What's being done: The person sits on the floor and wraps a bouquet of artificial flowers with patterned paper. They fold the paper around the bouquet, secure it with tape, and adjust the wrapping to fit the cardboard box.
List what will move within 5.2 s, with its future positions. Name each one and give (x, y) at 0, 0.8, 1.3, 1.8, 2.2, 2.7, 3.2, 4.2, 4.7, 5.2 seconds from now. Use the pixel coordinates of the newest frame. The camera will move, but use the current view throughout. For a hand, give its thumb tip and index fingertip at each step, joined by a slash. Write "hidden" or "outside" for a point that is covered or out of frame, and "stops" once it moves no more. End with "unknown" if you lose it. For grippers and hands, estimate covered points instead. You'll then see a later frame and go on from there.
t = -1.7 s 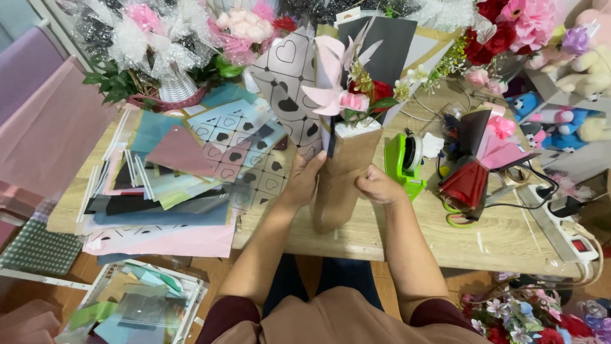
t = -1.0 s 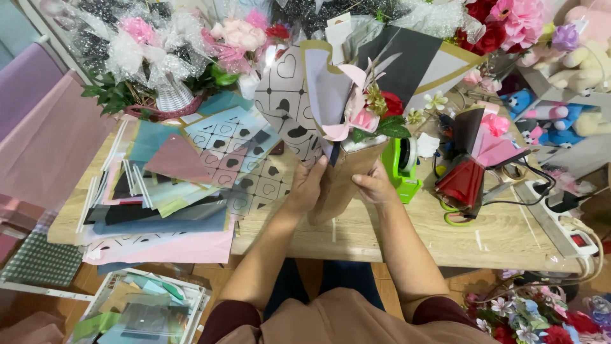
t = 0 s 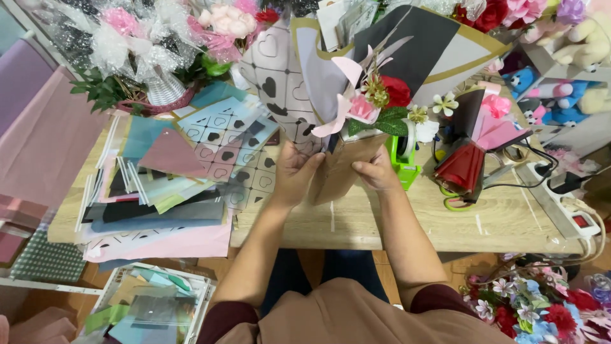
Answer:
artificial flower bouquet with cardboard base: (363, 132) (361, 137) (355, 139) (351, 136) (351, 131) (354, 124) (351, 116) (329, 128) (378, 216) (414, 226)
heart-patterned translucent wrapping sheet: (280, 91) (286, 117) (286, 135) (312, 136) (274, 125) (278, 92) (279, 96) (249, 82) (400, 177) (469, 220)
left hand: (320, 155)/(315, 138) (322, 175)/(322, 173) (325, 169)/(331, 164) (320, 172)/(323, 157) (322, 167)/(318, 154) (321, 158)/(308, 151) (321, 155)/(319, 152) (300, 180)/(286, 153) (333, 223)/(351, 206) (377, 223)/(397, 218)
right hand: (352, 166)/(357, 142) (355, 174)/(356, 151) (353, 179)/(353, 151) (351, 177)/(350, 147) (349, 175)/(350, 143) (345, 169)/(349, 140) (344, 163)/(351, 131) (430, 175)/(434, 172) (429, 160)/(427, 165) (419, 158)/(432, 164)

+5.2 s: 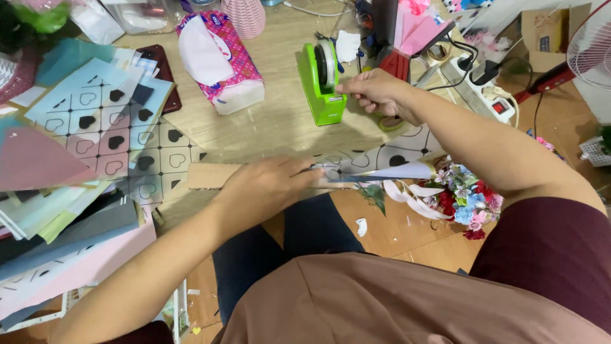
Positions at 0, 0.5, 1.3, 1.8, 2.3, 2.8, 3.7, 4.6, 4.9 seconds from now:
artificial flower bouquet with cardboard base: (339, 176) (355, 135) (372, 122) (377, 127) (382, 125) (382, 126) (386, 122) (374, 140) (365, 143)
heart-patterned translucent wrapping sheet: (391, 155) (405, 92) (403, 64) (406, 67) (395, 65) (401, 70) (398, 60) (409, 127) (402, 139)
strip of clear tape: hidden (337, 74) (372, 142) (374, 146) (377, 146) (380, 147) (366, 131) hidden hidden
left hand: (301, 184)/(319, 173) (324, 147)/(341, 127) (342, 139)/(356, 118) (345, 143)/(357, 118) (352, 142)/(362, 115) (349, 145)/(363, 113) (346, 142)/(363, 110) (358, 158)/(364, 143) (355, 164)/(363, 153)
right hand: (336, 88)/(351, 92) (346, 57)/(357, 59) (381, 150)/(381, 152) (384, 160)/(383, 161) (385, 162)/(384, 160) (390, 157)/(389, 156) (373, 151)/(373, 148) (372, 147)/(353, 147) (361, 146)/(351, 157)

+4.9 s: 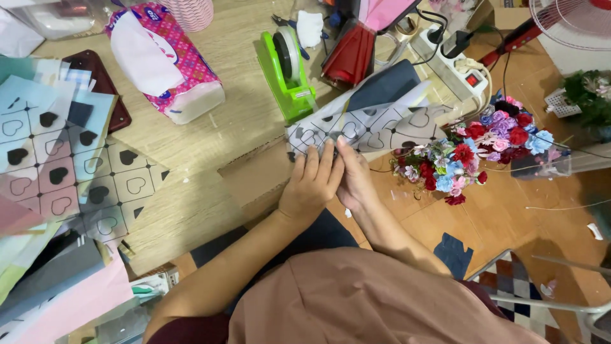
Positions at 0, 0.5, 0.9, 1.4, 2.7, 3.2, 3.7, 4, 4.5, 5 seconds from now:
artificial flower bouquet with cardboard base: (344, 139) (346, 138) (348, 149) (347, 153) (339, 161) (318, 148) (304, 109) (263, 79) (175, 30) (163, 24)
heart-patterned translucent wrapping sheet: (382, 131) (397, 134) (405, 149) (410, 159) (397, 164) (391, 143) (409, 104) (286, 94) (31, 27) (35, 22)
strip of clear tape: hidden hidden hidden hidden (282, 155) (257, 161) hidden hidden hidden hidden
left hand: (336, 165)/(342, 152) (325, 151)/(321, 132) (299, 115)/(309, 96) (312, 106)/(313, 105) (257, 137)/(259, 141) (242, 155)/(240, 159) (191, 170)/(194, 151) (265, 184)/(187, 137) (193, 111)/(164, 85) (140, 78)/(93, 56)
right hand: (340, 141)/(331, 153) (341, 140)/(335, 147) (348, 155)/(343, 152) (350, 163)/(344, 168) (342, 181)/(323, 161) (329, 170)/(301, 140) (315, 134)/(297, 102) (311, 111)/(309, 96) (206, 101)/(207, 57) (201, 89)/(203, 51)

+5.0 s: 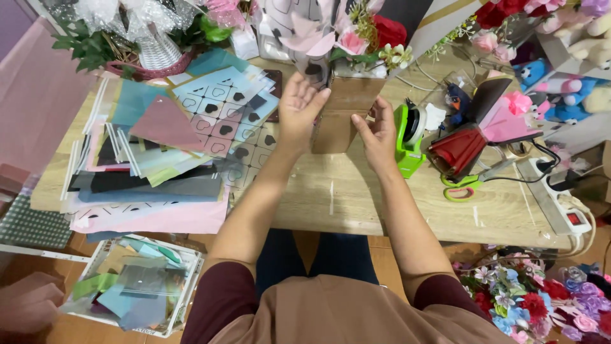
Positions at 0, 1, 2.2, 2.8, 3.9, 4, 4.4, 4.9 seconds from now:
artificial flower bouquet with cardboard base: (358, 70) (357, 66) (350, 88) (362, 66) (273, 55) (273, 57) (278, 63) (278, 63)
heart-patterned translucent wrapping sheet: (298, 43) (283, 42) (289, 64) hidden hidden hidden hidden hidden
heart-patterned translucent wrapping sheet: (227, 129) (227, 129) (239, 130) (280, 190) (290, 202) (287, 200) (287, 201) (311, 163)
left hand: (325, 93)/(309, 70) (268, 76)/(258, 45) (258, 165)/(260, 161) (296, 212)/(287, 195) (275, 221)/(260, 180) (274, 218)/(260, 178) (268, 208)/(261, 178) (298, 176)/(243, 147)
right hand: (354, 116)/(371, 94) (350, 116)/(375, 90) (341, 128)/(376, 99) (366, 101)/(393, 75) (287, 72)/(299, 57) (287, 72)/(300, 58) (300, 75)/(318, 40) (331, 193)/(326, 160)

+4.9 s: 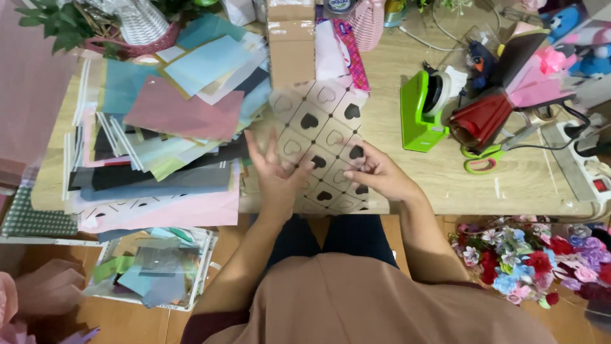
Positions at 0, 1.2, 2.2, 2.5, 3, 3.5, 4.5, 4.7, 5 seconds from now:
artificial flower bouquet with cardboard base: (291, 33) (291, 33) (291, 33) (291, 33) (291, 33) (291, 33) (306, 30) (319, 36) (325, 63)
heart-patterned translucent wrapping sheet: hidden hidden hidden hidden hidden outside outside (193, 2) (217, 26)
heart-patterned translucent wrapping sheet: (323, 143) (341, 137) (361, 126) (357, 126) (362, 92) (391, 72) (437, 8) outside outside
left hand: (312, 161)/(249, 132) (312, 96)/(305, 92) (363, 177)/(340, 131) (349, 166)/(333, 132) (348, 145)/(331, 109) (294, 66)/(255, 49) (307, 133)/(272, 106) (314, 130)/(279, 104) (319, 126)/(283, 99)
right hand: (347, 177)/(341, 141) (380, 201)/(371, 195) (353, 216)/(344, 209) (384, 186)/(399, 171) (348, 154)/(358, 145) (369, 134)/(379, 126) (385, 75)/(399, 66) (363, 57)/(374, 42) (341, 66)/(349, 53)

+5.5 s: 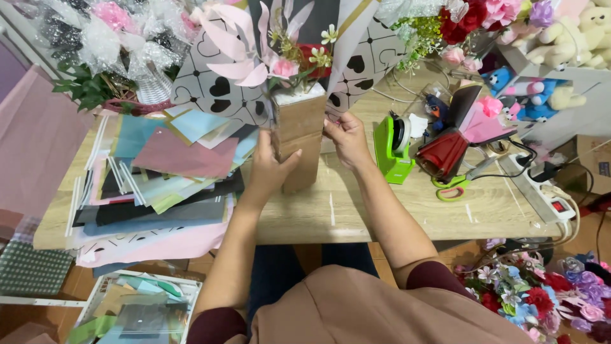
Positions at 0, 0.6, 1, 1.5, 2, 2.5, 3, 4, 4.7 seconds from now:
artificial flower bouquet with cardboard base: (299, 94) (299, 103) (297, 102) (299, 105) (299, 107) (303, 107) (296, 107) (309, 129) (307, 127)
heart-patterned translucent wrapping sheet: (218, 84) (222, 96) (222, 98) (221, 101) (221, 101) (226, 104) (206, 99) (207, 111) (214, 122)
heart-patterned translucent wrapping sheet: (363, 65) (364, 74) (364, 74) (366, 73) (366, 72) (369, 69) (363, 61) (383, 95) (377, 78)
left hand: (302, 154)/(280, 134) (301, 162)/(280, 141) (301, 162)/(281, 138) (299, 160)/(281, 146) (301, 158)/(287, 147) (302, 159)/(287, 150) (297, 166)/(282, 154) (302, 192)/(294, 162) (314, 187)/(302, 156)
right hand: (318, 120)/(322, 105) (320, 124)/(322, 112) (326, 127)/(330, 121) (330, 121)/(329, 120) (328, 117)/(328, 117) (332, 122)/(328, 120) (325, 131)/(328, 128) (329, 158)/(337, 148) (335, 149)/(343, 145)

